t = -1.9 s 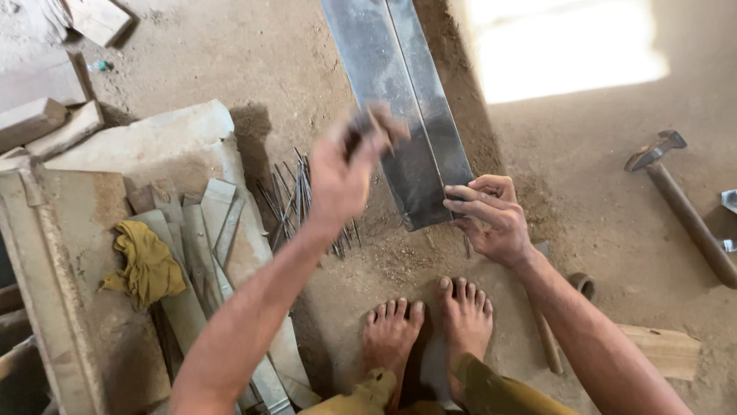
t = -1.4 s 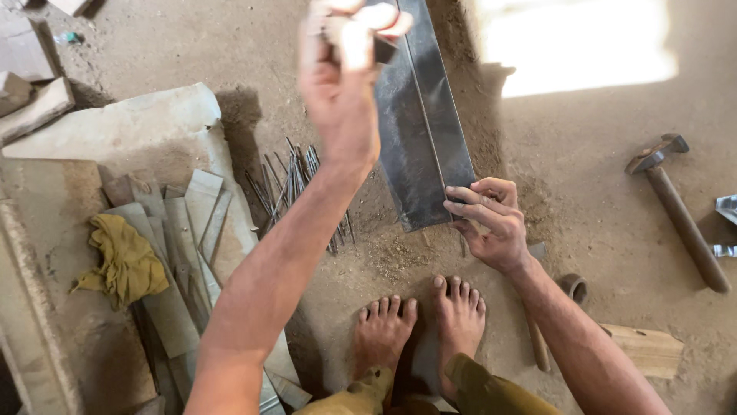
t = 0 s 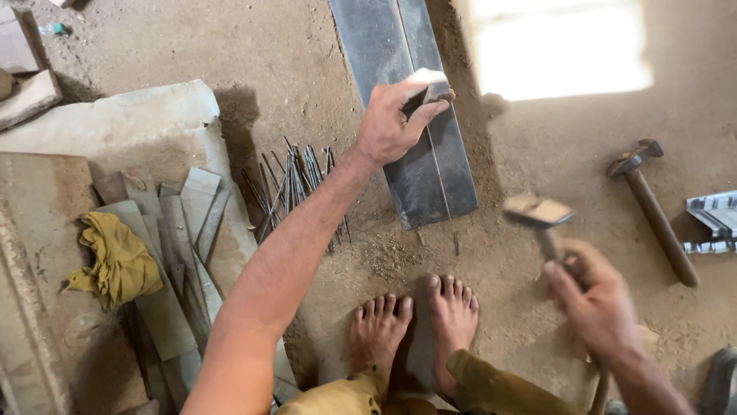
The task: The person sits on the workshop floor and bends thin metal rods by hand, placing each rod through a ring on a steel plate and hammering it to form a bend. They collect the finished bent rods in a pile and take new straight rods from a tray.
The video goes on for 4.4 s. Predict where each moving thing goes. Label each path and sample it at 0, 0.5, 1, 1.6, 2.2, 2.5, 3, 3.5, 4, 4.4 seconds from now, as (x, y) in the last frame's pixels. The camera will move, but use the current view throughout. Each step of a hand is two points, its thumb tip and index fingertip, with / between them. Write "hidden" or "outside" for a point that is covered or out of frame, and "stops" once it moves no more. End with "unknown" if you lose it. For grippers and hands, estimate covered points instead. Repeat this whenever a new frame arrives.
small hammer with light wedge head: (546, 236) (698, 248) (547, 216) (493, 266) stops
small dark metal chisel block: (428, 92) (430, 90) (423, 75) (401, 165) (379, 258) (380, 256) (381, 252) (382, 249) (598, 243) hidden
pile of straight metal rods: (294, 184) (294, 184) (294, 184) (294, 184) (294, 184) (294, 184) (294, 184) (300, 185) (313, 172) (317, 189)
left hand: (442, 102)/(447, 87) (443, 102)/(447, 82) (437, 84)/(438, 70) (422, 300)/(423, 291) (467, 226)/(474, 223) (428, 263)/(430, 254) (388, 209)/(409, 217) (336, 199)/(269, 184) (352, 200)/(310, 171) (395, 252)/(407, 254)
right hand: (552, 270)/(548, 264) (554, 140)/(544, 167) (537, 250)/(547, 258) (432, 114)/(448, 98) (509, 227)/(508, 217) (490, 267)/(474, 256) (444, 239)/(459, 197) (381, 257)/(387, 239) (584, 239)/(595, 235) (504, 258)/(497, 249)

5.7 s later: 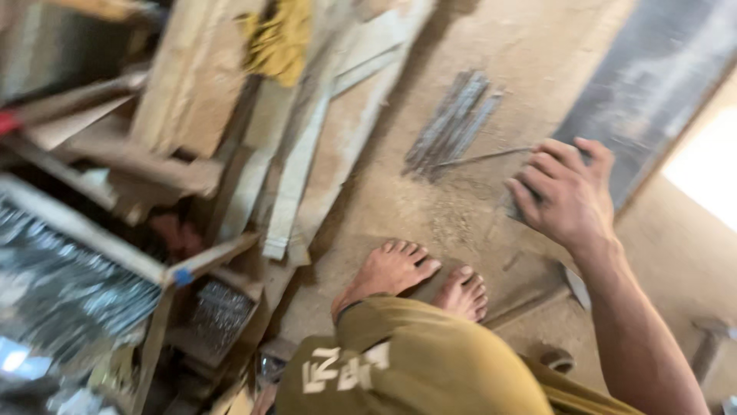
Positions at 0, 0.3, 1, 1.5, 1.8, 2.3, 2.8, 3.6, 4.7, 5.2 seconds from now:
large hammer with dark head: (707, 352) (707, 352) (707, 352) (707, 352) (707, 352) (707, 352) (707, 352) (707, 352) (707, 352) (629, 315)
thick oval metal ring: (557, 361) (557, 361) (570, 375) (577, 197) (567, 197) stops
pile of straight metal rods: (453, 124) (453, 124) (456, 104) (455, 118) (477, 125) (486, 144) (495, 143) (479, 141) stops
small bunch of metal rods: hidden hidden hidden hidden hidden hidden hidden (452, 145) (529, 236) (600, 168)
left hand: (394, 299)/(395, 289) (384, 254)/(390, 245) (438, 145)/(449, 105) (440, 138)/(442, 98) (465, 158)/(462, 106) (455, 166)/(449, 118) (462, 165)/(451, 146) (452, 155)/(466, 145) (551, 259)/(560, 251) (606, 189)/(613, 179)
right hand: (513, 183)/(525, 185) (512, 198)/(520, 192) (551, 348)/(572, 346) (518, 215)/(519, 193) (464, 234)/(491, 221) (464, 225)/(493, 201) (460, 213)/(479, 181) (604, 389)/(625, 391) (501, 271)/(508, 251) (526, 205)/(576, 184)

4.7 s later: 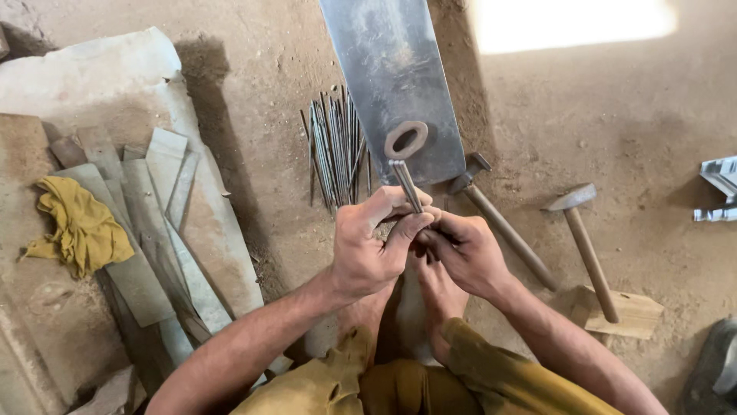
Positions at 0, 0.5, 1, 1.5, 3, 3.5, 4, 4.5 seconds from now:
large hammer with dark head: (497, 219) (487, 208) (478, 200) (504, 224) (602, 272) (514, 175) (562, 236) (592, 192)
small bunch of metal rods: (410, 194) (381, 112) (350, 76) (379, 94) stops
left hand: (426, 206)/(426, 194) (402, 123)/(398, 112) (360, 67)/(341, 42) (384, 88)/(363, 67) (387, 81)/(369, 66) (389, 82)/(370, 69) (390, 84)/(371, 73) (389, 86)/(368, 75)
right hand: (428, 231)/(418, 211) (393, 168)/(408, 122) (451, 189)/(476, 157) (522, 274)/(537, 255) (520, 253)/(518, 263) (509, 243)/(517, 249) (519, 249)/(522, 260) (507, 237)/(520, 238)

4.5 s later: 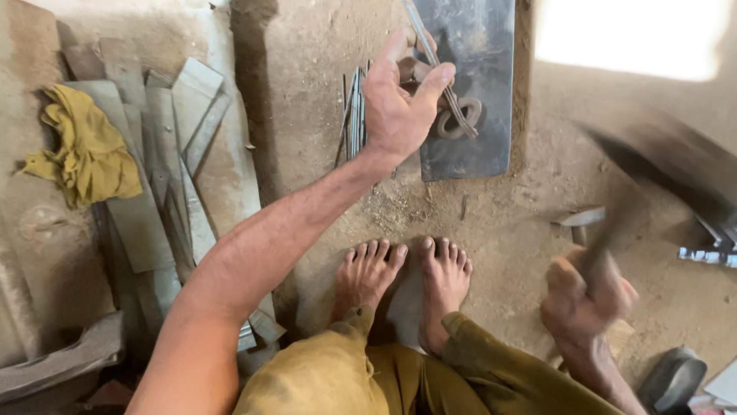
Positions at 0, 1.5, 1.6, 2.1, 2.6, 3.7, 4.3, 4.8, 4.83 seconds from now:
large hammer with dark head: (622, 213) (507, 170) (567, 176) (545, 221) (553, 196) (624, 156) (528, 124) (508, 126) (488, 120)
small bunch of metal rods: (439, 71) (439, 62) (442, 72) (445, 73) (449, 72) (449, 15) (451, 18) (452, 11) (452, 7)
left hand: (449, 68)/(432, 51) (454, 73)/(444, 64) (455, 77)/(443, 64) (458, 77)/(448, 56) (462, 83)/(448, 58) outside outside outside/(442, 0) outside
right hand: (526, 242)/(534, 246) (554, 234)/(571, 247) (544, 241)/(552, 246) (538, 243)/(538, 251) (527, 229)/(546, 242) (564, 227)/(582, 225) (506, 199)/(544, 163) (501, 208)/(539, 174) (500, 206)/(536, 173)

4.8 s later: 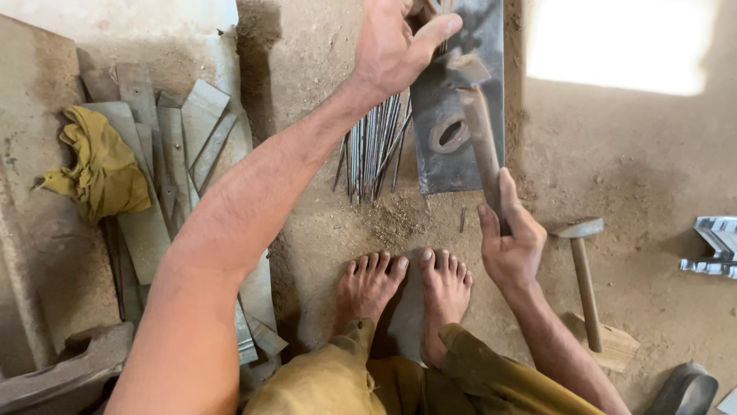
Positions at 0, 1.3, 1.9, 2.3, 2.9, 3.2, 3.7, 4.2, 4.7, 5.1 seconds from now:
large hammer with dark head: (480, 136) (513, 219) (514, 219) (513, 218) (521, 217) (521, 217) (521, 217) (512, 219) (533, 228) (489, 187)
small bunch of metal rods: (443, 32) (286, 9) (293, 51) stops
small bunch of metal rods: hidden hidden hidden (339, 132) (433, 38) (449, 110) (453, 106) (420, 64) (425, 87) (424, 88)
left hand: (452, 22)/(435, 25) (325, 52)/(299, 54) (346, 141)/(348, 132) (347, 127)/(352, 112) (447, 56)/(458, 19) (465, 135)/(471, 88) (464, 119)/(463, 93) (425, 57)/(420, 38) (430, 80)/(425, 64) (432, 81)/(426, 71)
right hand: (496, 219)/(530, 185) (509, 266)/(526, 254) (509, 264)/(528, 255) (508, 264)/(527, 253) (514, 253)/(534, 237) (467, 208)/(453, 192) (461, 209)/(458, 194) (508, 265)/(529, 255) (512, 275)/(511, 276) (504, 246)/(508, 254)

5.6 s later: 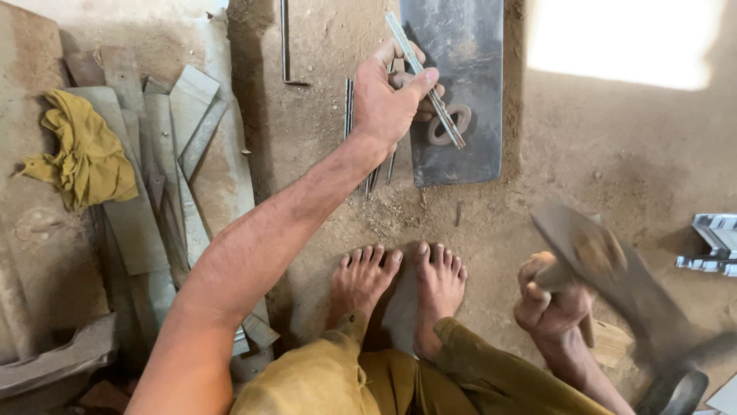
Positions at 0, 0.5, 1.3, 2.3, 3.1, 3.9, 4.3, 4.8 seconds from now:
large hammer with dark head: (582, 271) (513, 173) (633, 333) (635, 330) (515, 167) (618, 297) (589, 303) (514, 175)
small bunch of metal rods: (425, 81) (426, 80) (427, 82) (428, 85) (431, 87) (434, 93) stops
left hand: (432, 72)/(424, 60) (434, 72)/(424, 60) (436, 77)/(424, 64) (439, 82)/(426, 73) (445, 86)/(433, 83) (443, 93)/(437, 83) (444, 92)/(439, 90) (447, 97)/(442, 92)
right hand: (514, 237)/(519, 247) (523, 241)/(525, 247) (524, 241)/(527, 240) (549, 259)/(543, 269) (523, 238)/(533, 249) (520, 237)/(532, 248) (530, 257)/(529, 255) (516, 239)/(527, 252)

